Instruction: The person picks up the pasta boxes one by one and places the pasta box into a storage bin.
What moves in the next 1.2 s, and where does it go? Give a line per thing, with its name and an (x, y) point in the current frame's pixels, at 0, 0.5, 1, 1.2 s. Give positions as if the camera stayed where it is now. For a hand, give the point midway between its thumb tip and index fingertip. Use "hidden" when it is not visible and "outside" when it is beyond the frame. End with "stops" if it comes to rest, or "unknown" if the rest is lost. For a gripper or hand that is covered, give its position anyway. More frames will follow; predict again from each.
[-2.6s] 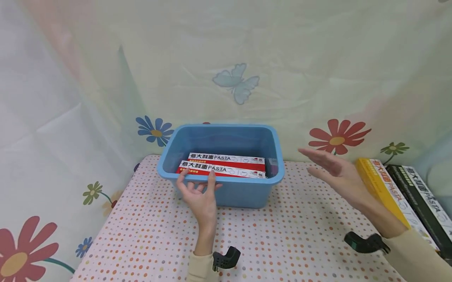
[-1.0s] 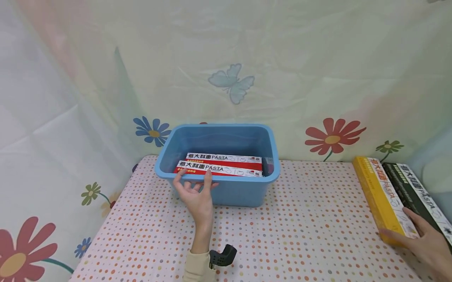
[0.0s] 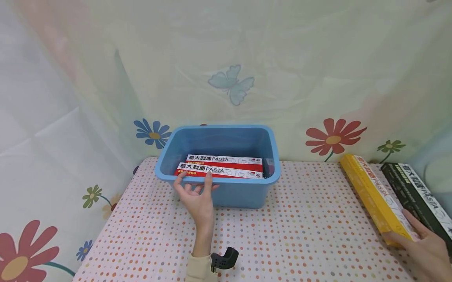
yellow pasta box: (378, 198) (327, 158) (245, 148) (233, 148)
right hand: (410, 223) (361, 182) (280, 153) (264, 148)

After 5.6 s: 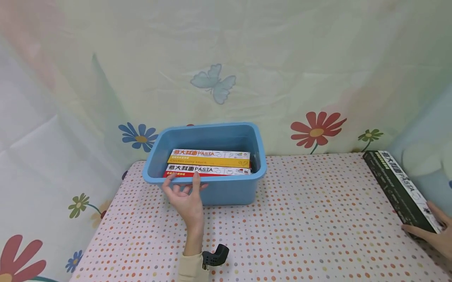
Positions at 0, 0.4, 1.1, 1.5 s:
black pasta box: (384, 191) (378, 190) (267, 142) (218, 147)

